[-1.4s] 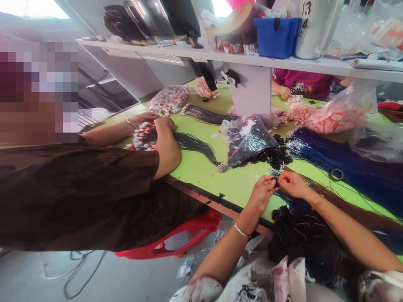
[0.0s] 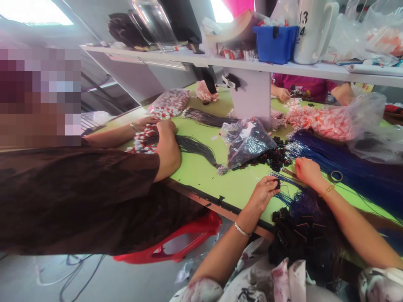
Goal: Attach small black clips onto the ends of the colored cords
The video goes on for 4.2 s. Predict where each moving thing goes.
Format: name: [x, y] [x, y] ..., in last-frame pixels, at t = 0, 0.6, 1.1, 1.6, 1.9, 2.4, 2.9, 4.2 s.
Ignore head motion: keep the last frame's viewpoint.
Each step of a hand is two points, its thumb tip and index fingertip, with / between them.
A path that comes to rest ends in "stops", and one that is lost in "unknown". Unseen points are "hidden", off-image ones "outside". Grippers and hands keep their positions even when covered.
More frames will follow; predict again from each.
brown cord: [306, 179] [301, 186] [301, 189] [301, 192] [301, 191] hidden hidden hidden
left hand: [278, 182]/[275, 180] [279, 181]/[277, 178] [279, 182]/[277, 179] [281, 184]/[279, 182] [282, 184]/[278, 182] [327, 230]/[332, 225] [280, 176]/[284, 169] [270, 178]/[270, 175]
right hand: [297, 165]/[297, 167] [286, 179]/[286, 182] [286, 183]/[286, 184] [286, 185]/[286, 187] [286, 185]/[286, 188] [285, 185]/[287, 188] [278, 188]/[278, 191] [279, 183]/[280, 186]

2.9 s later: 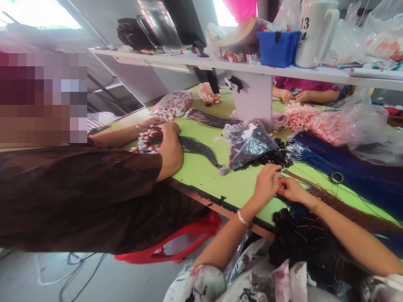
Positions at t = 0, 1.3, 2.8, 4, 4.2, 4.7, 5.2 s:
small black clip: hidden [271, 181] [267, 189] [273, 183] [273, 184] stops
blue cord: [289, 190] [286, 187] [283, 197] stops
blue cord: hidden hidden [289, 180] [286, 180] [286, 183] [285, 189] [285, 192]
left hand: [281, 177]/[285, 171] [271, 179]/[272, 176] [271, 185]/[268, 184] [273, 181]/[272, 180] stops
right hand: [279, 190]/[279, 193] [280, 184]/[281, 188] [288, 179]/[288, 179] [281, 176]/[281, 179] [281, 179]/[280, 182] [279, 186]/[279, 187] [278, 187]/[277, 188]

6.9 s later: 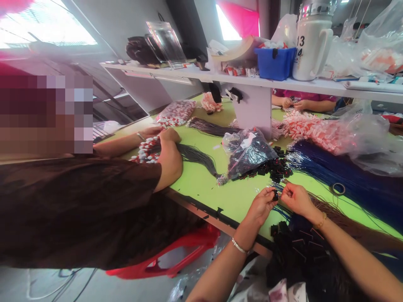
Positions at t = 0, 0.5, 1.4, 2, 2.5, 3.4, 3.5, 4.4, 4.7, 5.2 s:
left hand: [276, 193]/[274, 191] [279, 196]/[276, 194] [278, 196]/[275, 194] [278, 196]/[276, 193] [280, 196]/[277, 195] [252, 178]/[257, 175] [252, 177]/[255, 176] [270, 193]/[270, 188] [269, 193]/[270, 188] [272, 195]/[269, 193]
right hand: [284, 195]/[285, 198] [284, 196]/[284, 200] [283, 196]/[283, 200] [283, 196]/[283, 201] [283, 198]/[283, 202] [280, 198]/[280, 201] [280, 197]/[280, 200] [278, 197]/[280, 200] [278, 197]/[280, 201] [277, 198]/[277, 203]

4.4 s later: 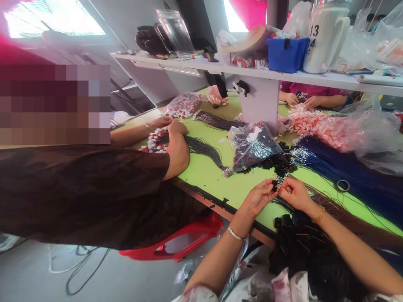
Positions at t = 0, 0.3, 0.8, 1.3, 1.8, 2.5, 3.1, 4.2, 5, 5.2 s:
blue cord: [288, 192] [287, 193] [288, 197] [285, 201] [286, 202] [286, 204] hidden [289, 206] hidden hidden
blue cord: hidden hidden hidden [292, 185] [290, 187] [288, 192] [290, 193] [291, 201] hidden hidden
right hand: [282, 191]/[284, 193] [282, 191]/[284, 194] [280, 192]/[280, 196] [292, 184]/[291, 185] [284, 182]/[284, 183] [283, 190]/[284, 192] [284, 188]/[283, 191] [295, 181]/[294, 182] [289, 188]/[290, 190] [289, 188]/[289, 191]

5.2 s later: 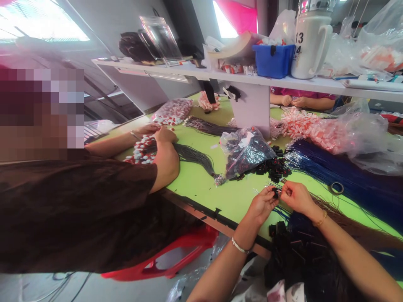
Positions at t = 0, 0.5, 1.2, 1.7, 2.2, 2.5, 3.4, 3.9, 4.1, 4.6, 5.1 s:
small black clip: hidden hidden hidden hidden [259, 180] [260, 188] [269, 195] [270, 200] [271, 201] [271, 200] [269, 197]
blue cord: hidden hidden [284, 200] [283, 200] [281, 196] [281, 197] [281, 202] [282, 205] [283, 205] [283, 205] [282, 210]
left hand: [276, 194]/[274, 189] [278, 195]/[275, 192] [318, 247]/[329, 241] [274, 183]/[277, 181] [259, 181]/[261, 174] [262, 186]/[264, 184] [268, 191]/[272, 189] [272, 194]/[273, 194] [273, 194]/[273, 195] [273, 195]/[272, 194] [271, 194]/[271, 191]
right hand: [284, 194]/[284, 196] [283, 195]/[283, 198] [277, 202]/[277, 204] [278, 202]/[276, 203] [273, 196]/[274, 198] [274, 197]/[276, 200] [276, 200]/[277, 202] [275, 199]/[277, 204] [274, 200]/[276, 204] [274, 200]/[277, 205] [288, 187]/[287, 189]

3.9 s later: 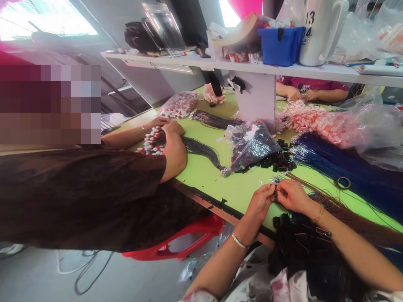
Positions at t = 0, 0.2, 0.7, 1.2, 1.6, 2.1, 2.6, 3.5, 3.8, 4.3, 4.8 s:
blue cord: [286, 197] [287, 198] [287, 198] [286, 203] stops
blue cord: hidden hidden hidden [293, 184] [290, 185] [289, 193] [289, 194] [291, 200] stops
brown cord: hidden hidden hidden hidden hidden hidden hidden [307, 183] [308, 182] [304, 186] [303, 192]
right hand: [279, 191]/[281, 196] [279, 192]/[281, 196] [278, 193]/[281, 197] [292, 180]/[292, 182] [287, 180]/[287, 182] [283, 188]/[284, 192] [282, 190]/[283, 192] [299, 176]/[299, 177] [301, 174]/[300, 176] [289, 178]/[290, 182] [288, 186]/[289, 190]

